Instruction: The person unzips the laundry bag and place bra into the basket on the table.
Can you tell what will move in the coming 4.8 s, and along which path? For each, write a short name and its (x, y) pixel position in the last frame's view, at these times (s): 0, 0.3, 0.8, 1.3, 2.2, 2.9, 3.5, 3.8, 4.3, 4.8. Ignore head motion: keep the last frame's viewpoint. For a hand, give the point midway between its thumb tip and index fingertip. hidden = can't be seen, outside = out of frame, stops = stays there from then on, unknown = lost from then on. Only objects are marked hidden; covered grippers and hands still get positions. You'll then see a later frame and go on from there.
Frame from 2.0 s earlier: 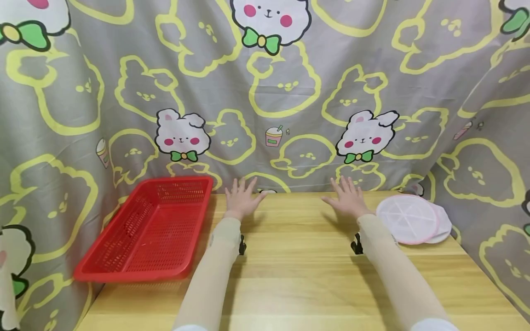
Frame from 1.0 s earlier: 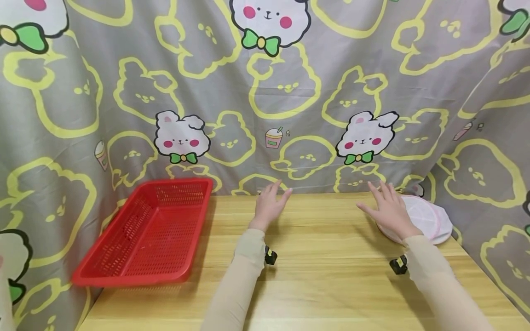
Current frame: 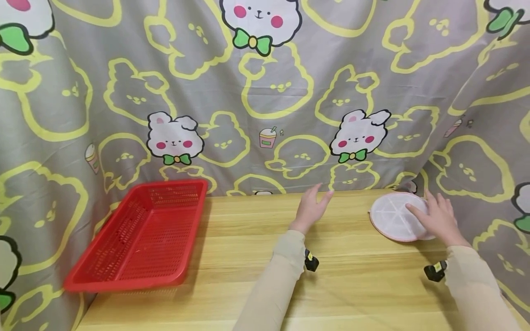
round white mesh laundry bag with pink trim: (402, 217) (402, 217) (401, 217) (394, 218) (380, 223) (361, 224) (336, 224) (331, 223) (322, 224) (316, 224)
left hand: (329, 187) (342, 192) (359, 205) (365, 218) (362, 221) (347, 223) (322, 220) (316, 218) (304, 217) (295, 215)
right hand: (422, 197) (427, 198) (423, 202) (414, 207) (399, 212) (380, 216) (352, 218) (347, 219) (340, 219) (334, 219)

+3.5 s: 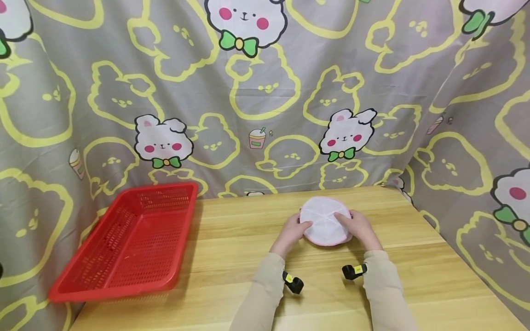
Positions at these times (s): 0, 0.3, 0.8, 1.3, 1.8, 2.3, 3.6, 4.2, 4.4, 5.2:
round white mesh laundry bag with pink trim: (325, 222) (320, 221) (312, 222) (306, 222) (299, 223) (298, 225) (299, 227) stops
left hand: (312, 219) (307, 217) (295, 216) (286, 214) (277, 214) (270, 214) (275, 213) stops
right hand: (342, 216) (337, 216) (330, 217) (324, 217) (318, 218) (317, 218) (316, 220) stops

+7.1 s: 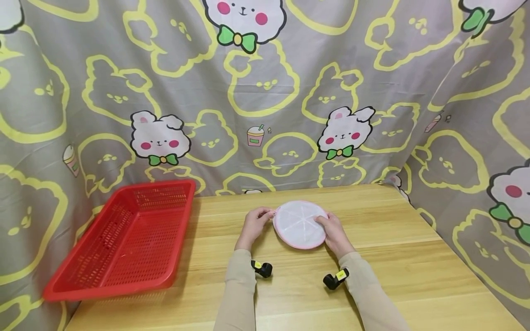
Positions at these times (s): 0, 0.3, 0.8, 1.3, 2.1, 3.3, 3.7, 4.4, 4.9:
left hand: (273, 214) (273, 214) (273, 216) (272, 217) (271, 220) (270, 227) (271, 229) (268, 220) (269, 217)

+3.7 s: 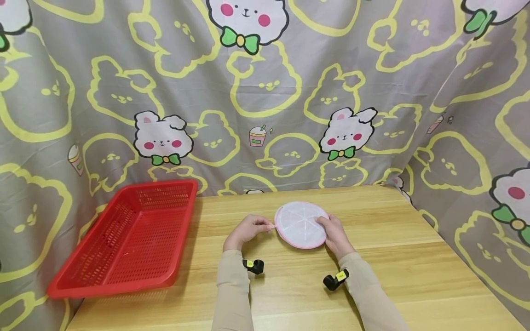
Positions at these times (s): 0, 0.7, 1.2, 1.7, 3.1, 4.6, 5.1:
left hand: (272, 229) (270, 220) (270, 217) (271, 213) (276, 208) (271, 212) (271, 213)
right hand: (319, 218) (321, 214) (325, 211) (331, 201) (306, 205) stops

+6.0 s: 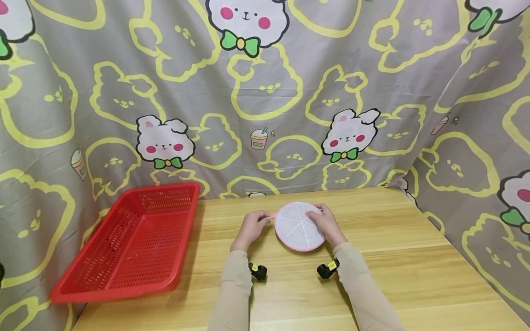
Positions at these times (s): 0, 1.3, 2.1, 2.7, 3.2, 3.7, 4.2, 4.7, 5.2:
left hand: (272, 219) (270, 223) (271, 230) (270, 227) (271, 224) (271, 219) (271, 215) (273, 212) (274, 211)
right hand: (311, 211) (311, 212) (312, 212) (312, 211) (313, 210) (315, 208) (320, 206) (320, 200) (315, 200)

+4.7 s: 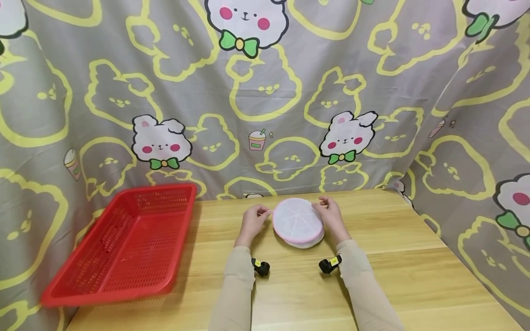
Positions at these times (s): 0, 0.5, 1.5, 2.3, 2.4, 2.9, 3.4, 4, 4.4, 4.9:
right hand: (318, 202) (313, 202) (308, 208) (309, 210) (308, 210) (310, 210) (310, 209) (312, 209) stops

